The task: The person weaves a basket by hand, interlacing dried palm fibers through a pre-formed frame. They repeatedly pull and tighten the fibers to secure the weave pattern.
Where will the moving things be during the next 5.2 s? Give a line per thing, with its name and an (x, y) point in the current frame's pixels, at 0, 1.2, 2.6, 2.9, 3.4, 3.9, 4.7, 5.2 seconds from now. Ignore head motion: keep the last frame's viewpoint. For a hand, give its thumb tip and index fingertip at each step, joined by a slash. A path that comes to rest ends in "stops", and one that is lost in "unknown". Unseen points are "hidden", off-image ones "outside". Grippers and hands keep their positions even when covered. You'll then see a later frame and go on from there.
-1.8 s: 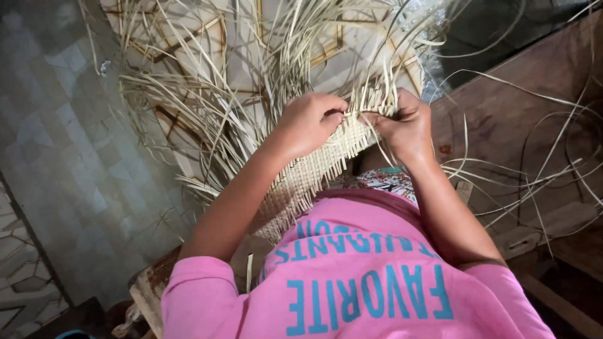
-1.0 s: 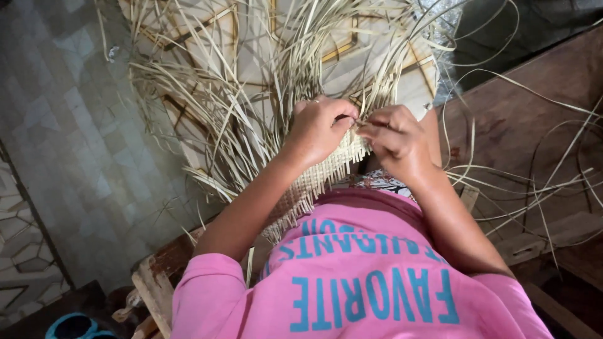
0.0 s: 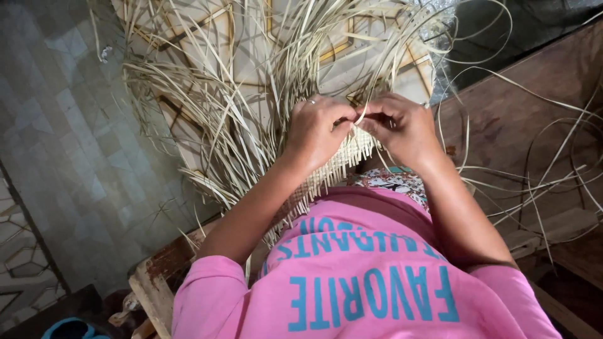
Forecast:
partly woven palm fiber basket: (330, 167) (325, 169) (330, 170) (343, 164) (341, 165) (333, 173) (345, 163) (345, 162)
left hand: (349, 125)/(354, 119) (348, 126)/(351, 130) (353, 123)/(352, 130) (357, 128)/(353, 127) (355, 133)/(355, 126) (353, 131)/(354, 125) (360, 131)/(360, 123) (362, 130)/(361, 124)
right hand: (360, 124)/(361, 114) (359, 117)/(362, 116) (360, 121)/(362, 119) (357, 120)/(361, 117) (361, 131)/(363, 129) (353, 152)/(357, 146) (382, 130)/(382, 119) (383, 123)/(381, 113)

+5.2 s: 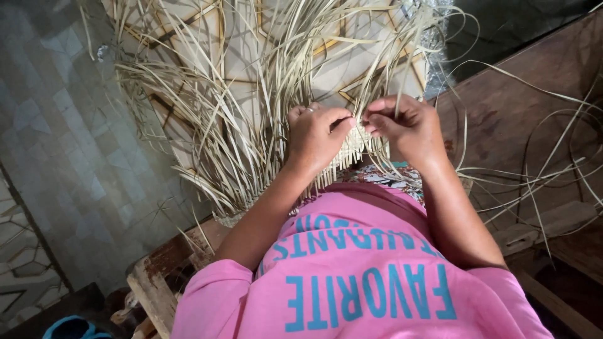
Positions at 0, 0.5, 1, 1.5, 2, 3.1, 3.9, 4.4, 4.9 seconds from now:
partly woven palm fiber basket: (337, 158) (348, 151) (347, 153) (344, 152) (347, 153) (353, 150) (346, 153) (356, 140) (331, 138)
left hand: (354, 126)/(353, 119) (362, 112)/(357, 113) (363, 119)/(359, 113) (362, 118)/(359, 110) (364, 122)/(357, 119) (370, 114)/(357, 121) (368, 119)/(356, 117) (368, 113)/(353, 116) (349, 91)/(333, 99)
right hand: (374, 118)/(372, 108) (487, 117)/(497, 91) (385, 116)/(377, 110) (375, 115)/(374, 107) (379, 110)/(379, 107) (472, 91)/(494, 89) (370, 123)/(377, 123) outside/(477, 5) outside

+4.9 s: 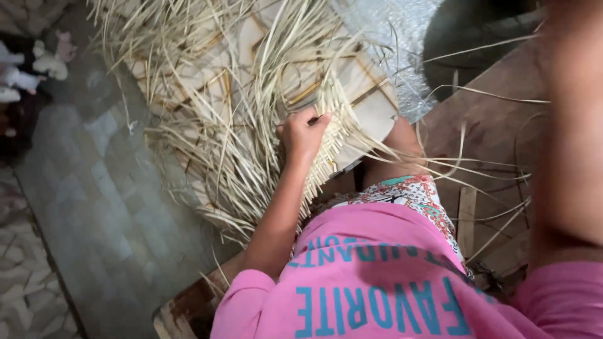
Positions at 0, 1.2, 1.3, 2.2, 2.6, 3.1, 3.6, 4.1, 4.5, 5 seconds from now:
partly woven palm fiber basket: (323, 158) (311, 166) (309, 166) (310, 166) (317, 166) (324, 166) (322, 167) (329, 166) stops
left hand: (331, 117)/(319, 126) (326, 111)/(326, 125) (322, 100)/(325, 132) (346, 121)/(333, 121) (347, 125)/(338, 125) (350, 125)/(340, 134) (351, 125)/(339, 136) (351, 124)/(350, 121) (347, 123)/(340, 133) (352, 121)/(349, 126)
right hand: (485, 35)/(500, 53) (330, 147)/(326, 128) (330, 147)/(321, 135) (335, 151)/(330, 148) (374, 133)/(368, 129) (355, 130)/(354, 124) (357, 133)/(353, 129) (354, 131)/(370, 125) (369, 126)/(374, 114) (359, 133)/(360, 131)

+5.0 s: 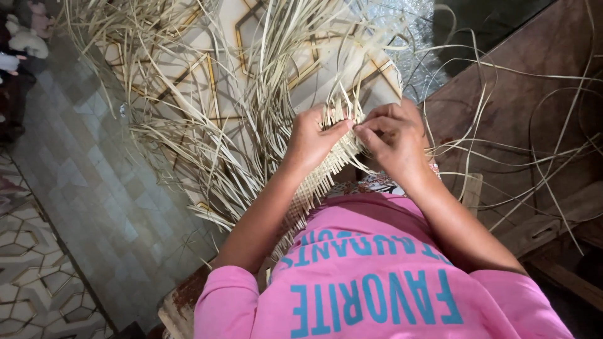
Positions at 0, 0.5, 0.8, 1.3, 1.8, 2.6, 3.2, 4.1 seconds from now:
left hand: (350, 119)/(347, 123) (355, 129)/(352, 126) (358, 123)/(339, 139) (339, 112)/(345, 100) (350, 120)/(357, 118) (360, 101)/(349, 99) (361, 110)/(360, 117) (372, 100)/(368, 104)
right hand: (357, 131)/(360, 128) (366, 132)/(369, 130) (361, 131)/(371, 115) (358, 124)/(358, 126) (360, 128)/(362, 122) (365, 127)/(370, 124) (376, 117)/(373, 116) (361, 124)/(372, 116)

